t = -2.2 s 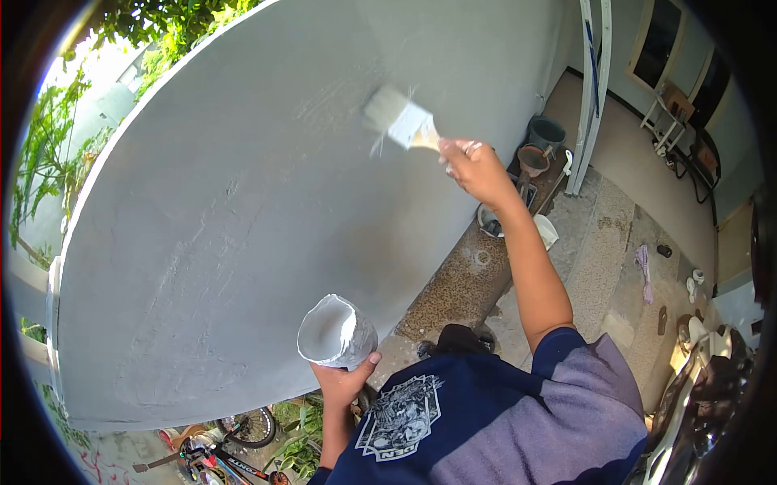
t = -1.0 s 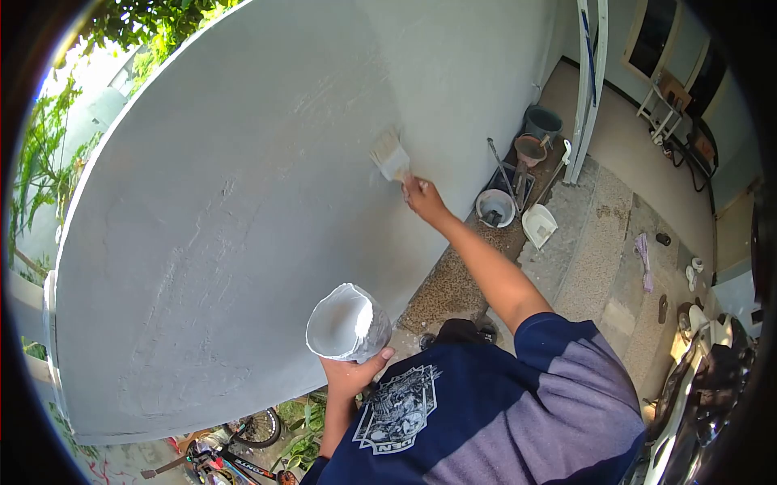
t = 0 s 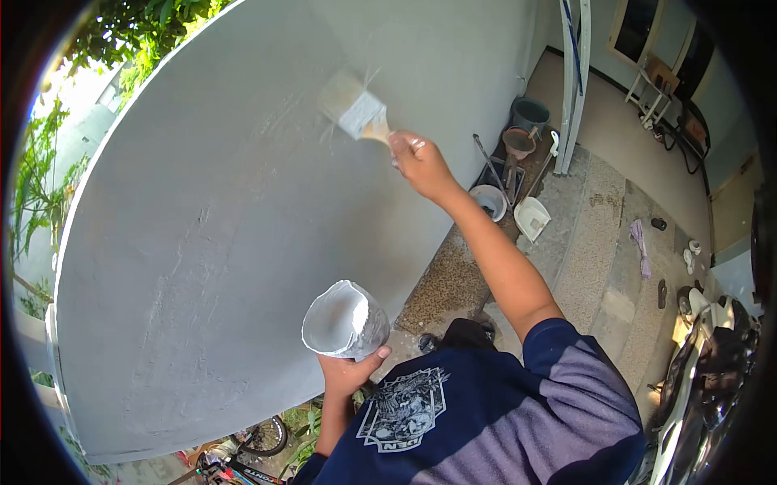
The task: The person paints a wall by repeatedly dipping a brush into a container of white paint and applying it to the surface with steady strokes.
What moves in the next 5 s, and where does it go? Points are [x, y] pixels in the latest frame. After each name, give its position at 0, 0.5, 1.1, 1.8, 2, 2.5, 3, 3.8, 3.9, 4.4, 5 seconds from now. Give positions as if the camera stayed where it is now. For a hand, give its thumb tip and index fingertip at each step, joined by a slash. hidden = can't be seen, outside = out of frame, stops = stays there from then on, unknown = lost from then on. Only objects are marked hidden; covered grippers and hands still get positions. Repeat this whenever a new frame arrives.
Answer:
wide paintbrush with wooden handle: [362, 115] [412, 221] [359, 103] [350, 89] [344, 110] [392, 196] [385, 194] [399, 187] [417, 217] [361, 110] [382, 113]
cut plastic container of white paint: [344, 321] [334, 337] [337, 332] [321, 337] [324, 336] [323, 329] [313, 341] [316, 336] [317, 331] [317, 332] [326, 331]
left hand: [385, 348]/[347, 307] [377, 359]/[333, 323] [381, 360]/[342, 318] [365, 363]/[324, 321] [367, 361]/[327, 322] [365, 359]/[324, 314] [358, 366]/[312, 322] [361, 363]/[319, 316] [358, 360]/[320, 316] [360, 359]/[320, 315] [367, 359]/[329, 315]
right hand: [391, 137]/[396, 160] [421, 223]/[432, 236] [385, 123]/[393, 148] [391, 105]/[405, 140] [373, 130]/[386, 156] [403, 202]/[420, 215] [398, 208]/[406, 223] [410, 196]/[425, 218] [425, 217]/[443, 232] [388, 126]/[404, 151] [412, 140]/[423, 174]

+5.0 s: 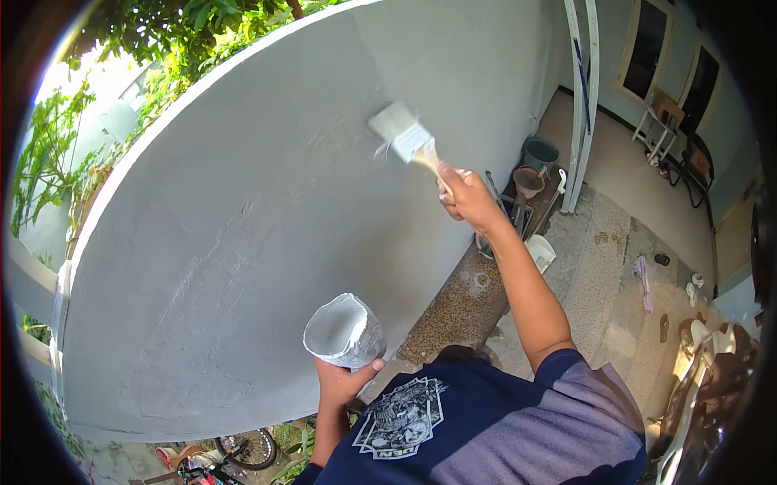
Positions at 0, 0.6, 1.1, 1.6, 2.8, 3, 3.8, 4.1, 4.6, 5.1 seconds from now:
wide paintbrush with wooden handle: [412, 141] [414, 230] [405, 217] [409, 148] [404, 202] [437, 246] [399, 202] [427, 244] [394, 73] [376, 207]
cut plastic container of white paint: [344, 332] [340, 339] [353, 344] [363, 343] [481, 310] [477, 321] [484, 302] [477, 304] [475, 293] [463, 306]
left hand: [381, 361]/[348, 318] [383, 367]/[347, 326] [390, 370]/[353, 330] [407, 366]/[360, 329] [526, 305]/[473, 300] [524, 315]/[466, 310] [528, 297]/[479, 292] [522, 298]/[471, 295] [519, 288]/[470, 282] [512, 295]/[454, 299]
right hand: [436, 166]/[443, 196] [428, 236]/[438, 255] [417, 230]/[423, 248] [433, 169]/[438, 197] [423, 219]/[427, 231] [443, 251]/[447, 260] [420, 219]/[423, 234] [439, 249]/[442, 260] [422, 108]/[423, 134] [387, 222]/[392, 235]

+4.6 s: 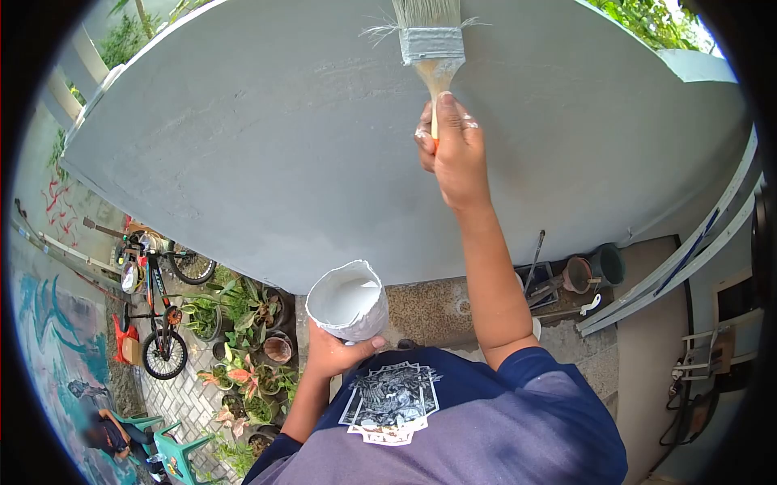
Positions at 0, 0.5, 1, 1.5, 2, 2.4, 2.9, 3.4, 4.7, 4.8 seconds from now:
wide paintbrush with wooden handle: [432, 47] [394, 168] [404, 242] [389, 161] [420, 115] [402, 232] [418, 132] [413, 221] [437, 192] [442, 142]
cut plastic container of white paint: [347, 302] [336, 302] [341, 318] [324, 315] [325, 300] [332, 297] [331, 301] [337, 300] [345, 293] [348, 291]
left hand: [383, 340]/[358, 291] [376, 338]/[343, 290] [378, 353]/[348, 305] [363, 350]/[332, 301] [362, 335]/[337, 288] [369, 333]/[341, 289] [367, 337]/[341, 294] [374, 337]/[349, 293] [373, 338]/[354, 280] [373, 337]/[353, 277]
right hand: [438, 102]/[421, 128] [389, 187]/[389, 200] [402, 256]/[397, 273] [400, 151]/[407, 154] [415, 151]/[405, 172] [404, 241]/[404, 257] [427, 167]/[420, 186] [417, 235]/[415, 251] [446, 205]/[439, 220] [457, 163]/[444, 183]

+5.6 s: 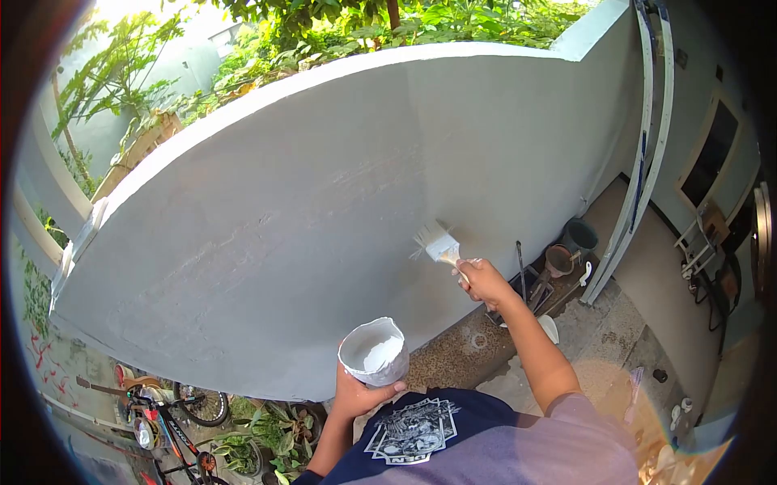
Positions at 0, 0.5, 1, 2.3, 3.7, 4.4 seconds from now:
wide paintbrush with wooden handle: [443, 249] [448, 127] [436, 157] [466, 300] [565, 301] [540, 297]
cut plastic container of white paint: [374, 352] [344, 359] [318, 376] [420, 358] [511, 327] [510, 309]
left hand: [405, 386]/[371, 336] [369, 396]/[348, 344] [342, 414]/[327, 363] [459, 380]/[407, 346] [531, 346]/[490, 314] [533, 331]/[486, 290]
right hand: [458, 258]/[456, 272] [471, 141]/[458, 154] [454, 185]/[444, 196] [484, 313]/[478, 313] [601, 265]/[586, 265] [562, 265]/[556, 252]

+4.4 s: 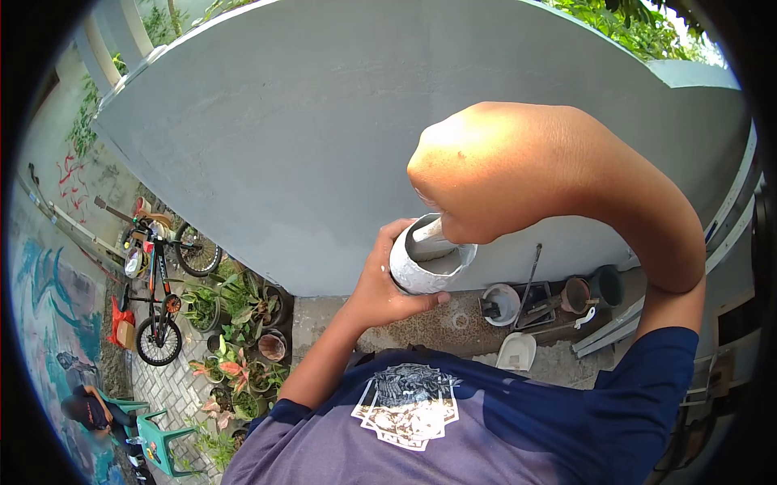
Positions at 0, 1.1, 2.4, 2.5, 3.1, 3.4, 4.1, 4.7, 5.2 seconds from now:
wide paintbrush with wooden handle: [431, 234] [422, 175] [473, 182] [477, 189] [510, 199] [529, 159] [475, 43] [447, 14] [443, 122]
cut plastic container of white paint: [432, 256] [415, 216] [430, 218] [434, 223] [446, 234] [443, 241] [389, 241] [333, 211] [339, 211]
left hand: [446, 298]/[417, 221] [436, 255]/[405, 190] [437, 257]/[423, 190] [442, 262]/[428, 196] [455, 272]/[440, 207] [452, 280]/[434, 214] [395, 283]/[382, 215] [333, 245]/[336, 191] [329, 245]/[343, 190]
right hand: [478, 212]/[485, 199] [480, 197]/[483, 184] [529, 175]/[520, 178] [537, 181]/[527, 185] [572, 190]/[565, 187] [595, 178]/[584, 171] [494, 105]/[498, 70] [458, 64]/[466, 35] [448, 159]/[458, 143]

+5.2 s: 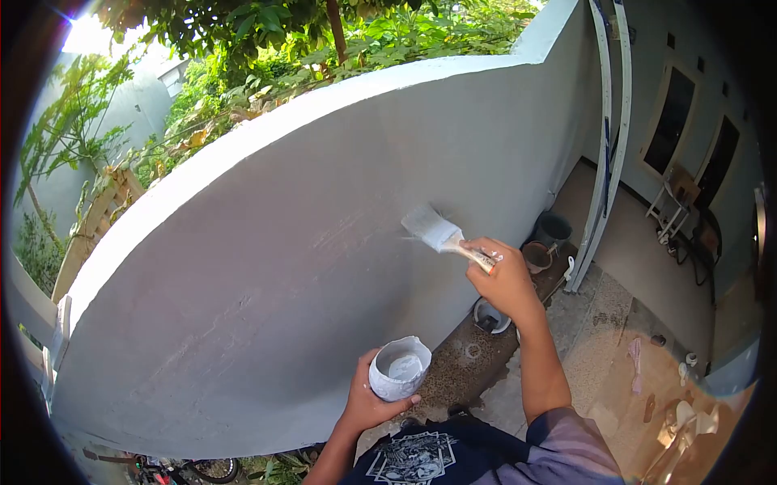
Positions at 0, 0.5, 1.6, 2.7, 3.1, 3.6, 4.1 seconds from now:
wide paintbrush with wooden handle: [443, 235] [441, 260] [434, 274] [447, 177] [439, 282] [471, 96] [438, 320]
cut plastic container of white paint: [399, 369] [401, 380] [400, 384] [396, 387] [395, 390] [383, 390] [377, 390]
left hand: [419, 399]/[384, 349] [418, 411]/[389, 361] [417, 413]/[388, 365] [415, 416]/[383, 367] [414, 419]/[384, 370] [405, 420]/[368, 371] [396, 420]/[363, 373]
right hand: [474, 265]/[468, 245] [468, 273]/[459, 257] [457, 288]/[453, 274] [476, 206]/[472, 192] [462, 286]/[458, 277] [504, 135]/[498, 119] [451, 325]/[450, 312]

